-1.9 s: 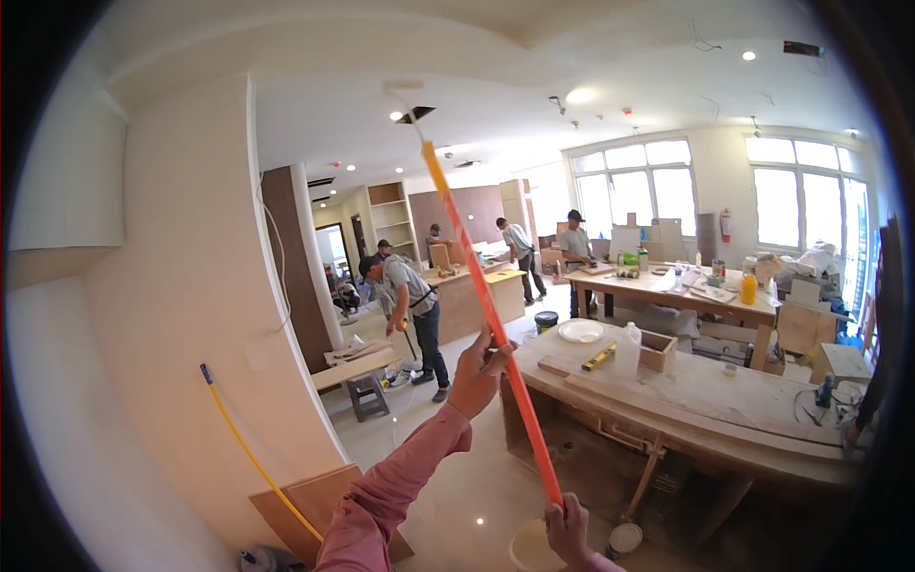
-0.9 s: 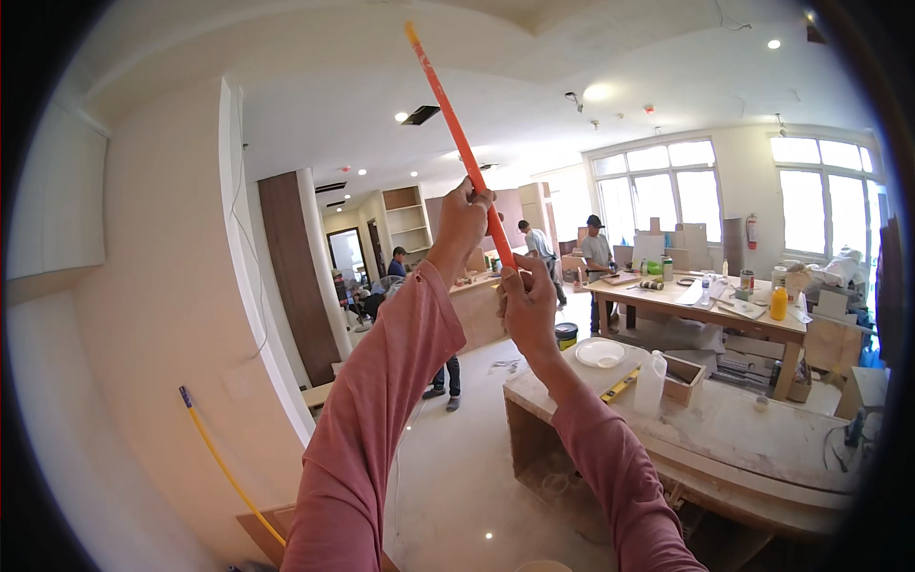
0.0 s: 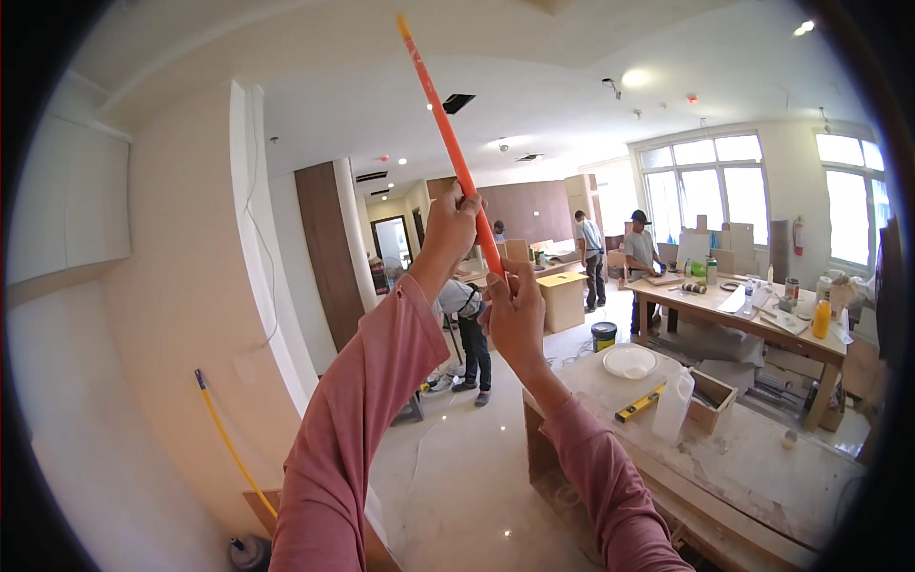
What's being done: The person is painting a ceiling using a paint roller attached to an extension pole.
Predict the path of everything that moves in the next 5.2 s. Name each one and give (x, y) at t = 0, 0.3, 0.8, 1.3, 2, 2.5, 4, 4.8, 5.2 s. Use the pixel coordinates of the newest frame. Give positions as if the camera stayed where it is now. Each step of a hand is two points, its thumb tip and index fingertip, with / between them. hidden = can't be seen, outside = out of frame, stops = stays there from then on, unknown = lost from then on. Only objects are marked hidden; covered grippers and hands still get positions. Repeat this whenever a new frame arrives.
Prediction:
paint roller on orange extension pole: (455, 153) (468, 149) (480, 152) (482, 151) (488, 151) (522, 140) (559, 148) (573, 149) (588, 146)
left hand: (475, 189)/(481, 188) (484, 180)/(491, 178) (499, 187)/(505, 192) (497, 185)/(502, 191) (507, 190)/(509, 199) (528, 166)/(531, 174) (565, 173)/(562, 182) (578, 182)/(574, 189) (592, 178)/(587, 188)
right hand: (490, 270)/(495, 263) (505, 256)/(507, 251) (516, 268)/(517, 265) (514, 260)/(516, 254) (519, 265)/(520, 266) (555, 235)/(540, 245) (582, 237)/(570, 249) (595, 240)/(582, 252) (612, 234)/(599, 245)

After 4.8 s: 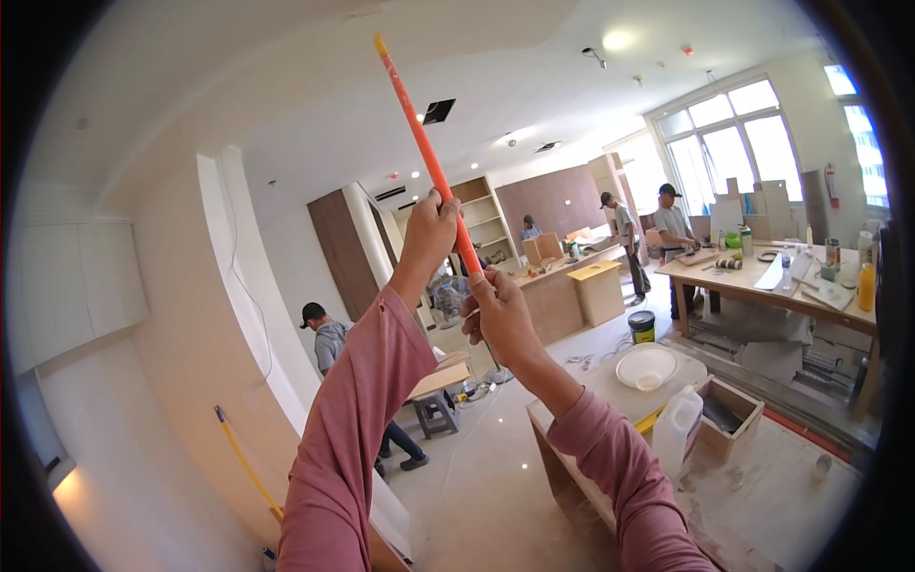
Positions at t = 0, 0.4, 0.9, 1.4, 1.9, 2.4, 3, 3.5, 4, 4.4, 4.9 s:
paint roller on orange extension pole: (432, 163) (448, 153) (465, 144) (479, 135) (476, 142) (403, 181) (274, 233) (260, 231) (274, 220) (290, 214) (298, 206)
left hand: (454, 199)/(459, 207) (473, 189)/(476, 201) (487, 172)/(492, 183) (499, 164)/(500, 177) (493, 164)/(497, 171) (440, 227)/(446, 221) (303, 263)/(315, 252) (287, 256)/(298, 254) (302, 241)/(312, 246) (320, 240)/(329, 246) (332, 234)/(339, 240)
right hand: (474, 271)/(469, 285) (493, 260)/(487, 274) (513, 243)/(507, 256) (524, 226)/(516, 241) (515, 234)/(510, 250) (468, 312)/(470, 322) (321, 344)/(332, 348) (297, 331)/(308, 339) (316, 319)/(327, 329) (336, 318)/(346, 329) (340, 311)/(350, 320)

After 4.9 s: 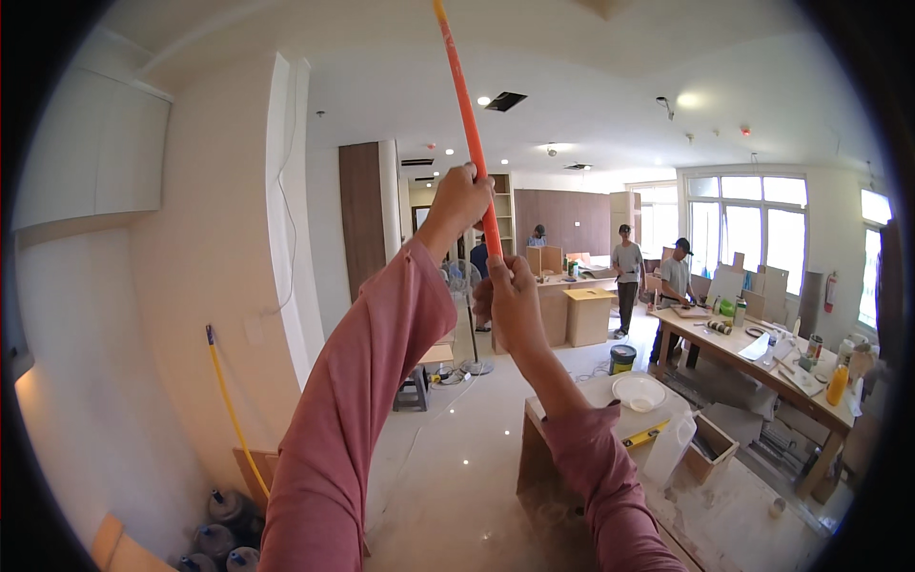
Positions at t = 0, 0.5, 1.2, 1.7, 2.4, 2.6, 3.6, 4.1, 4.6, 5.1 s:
paint roller on orange extension pole: (473, 139) (493, 154) (532, 144) (561, 147) (593, 145) (597, 165) (340, 167) (319, 165) (329, 152) (350, 134)
left hand: (490, 180)/(489, 188) (508, 202)/(506, 211) (544, 180)/(542, 188) (568, 184)/(567, 193) (598, 173)/(593, 184) (601, 201)/(596, 211) (352, 205)/(363, 194) (338, 197)/(349, 189) (348, 178)/(356, 182) (369, 164)/(374, 173)
right hand: (496, 256)/(491, 268) (516, 281)/(511, 292) (552, 258)/(543, 269) (579, 255)/(570, 267) (610, 244)/(599, 253) (610, 271)/(599, 283) (358, 309)/(364, 316) (329, 297)/(338, 310) (339, 278)/(344, 294) (363, 265)/(355, 287)

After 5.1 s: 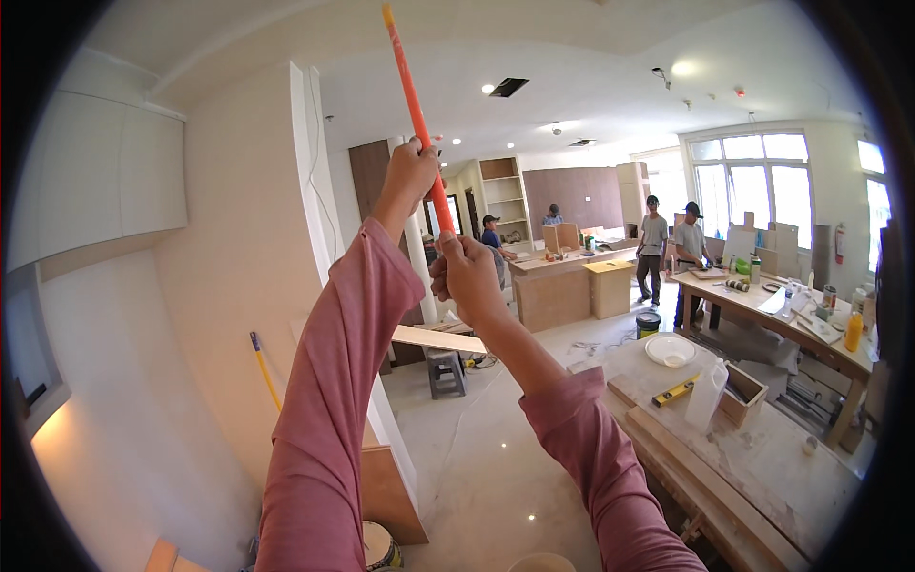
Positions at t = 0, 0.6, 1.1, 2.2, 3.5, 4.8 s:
paint roller on orange extension pole: (419, 126) (445, 140) (452, 145) (349, 167) (314, 175) (340, 171)
left hand: (435, 152)/(438, 160) (460, 162)/(460, 171) (467, 171)/(472, 175) (368, 191)/(374, 194) (331, 197)/(340, 196) (360, 200)/(364, 205)
right hand: (448, 237)/(438, 258) (473, 247)/(462, 267) (482, 267)/(474, 289) (372, 279)/(369, 299) (338, 284)/(342, 303) (366, 287)/(367, 310)

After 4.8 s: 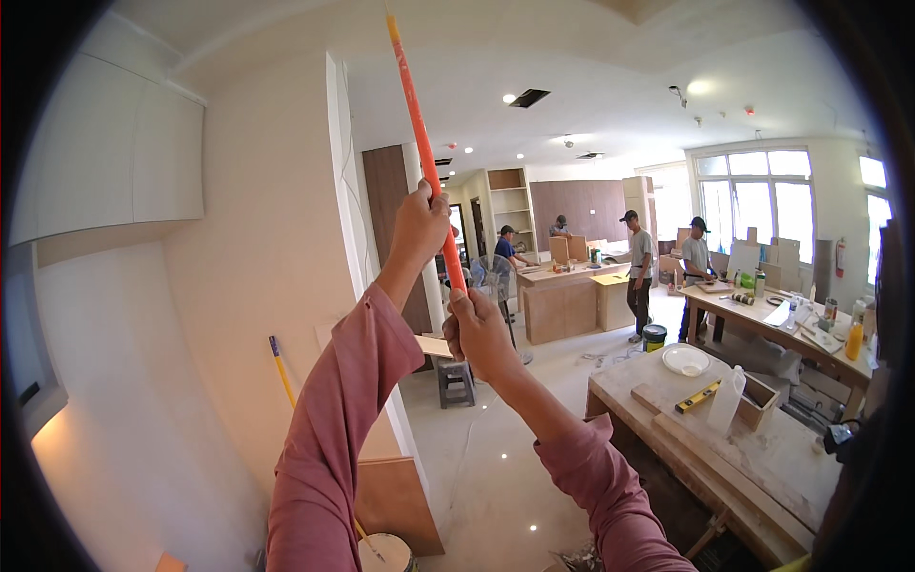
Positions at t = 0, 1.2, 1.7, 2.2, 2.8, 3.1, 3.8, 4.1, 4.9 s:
paint roller on orange extension pole: (427, 162) (393, 171) (373, 161) (370, 152) (354, 175) (329, 162) (310, 192) (290, 185) (268, 189)
left hand: (443, 196)/(444, 202) (413, 197)/(417, 194) (389, 187)/(397, 183) (387, 179)/(395, 178) (373, 208)/(381, 203) (344, 185)/(354, 185) (328, 225)/(337, 225) (311, 223)/(319, 223) (286, 218)/(296, 217)
right hand: (454, 290)/(453, 315) (422, 297)/(424, 318) (398, 287)/(404, 307) (397, 278)/(402, 302) (383, 307)/(389, 329) (352, 279)/(357, 302) (334, 318)/(341, 339) (315, 317)/(322, 337) (290, 309)/(296, 330)

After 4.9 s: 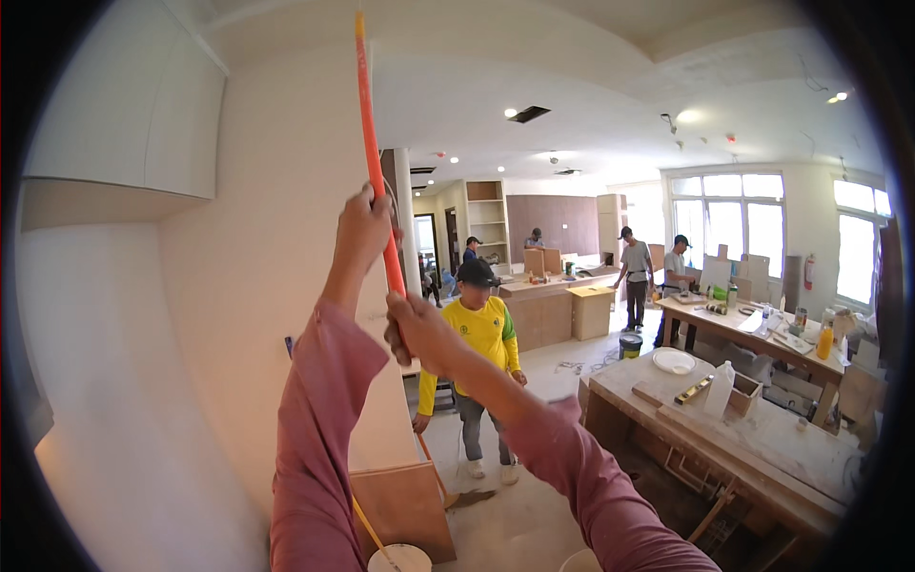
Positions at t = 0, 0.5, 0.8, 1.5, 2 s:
paint roller on orange extension pole: (373, 163) (357, 173) (353, 159) (348, 163) (340, 156)
left hand: (385, 198)/(390, 199) (372, 217)/(378, 217) (368, 199)/(372, 196) (361, 202)/(368, 200) (352, 193)/(359, 197)
right hand: (393, 293)/(393, 317) (378, 313)/(382, 336) (375, 296)/(377, 318) (371, 301)/(373, 323) (364, 286)/(366, 312)

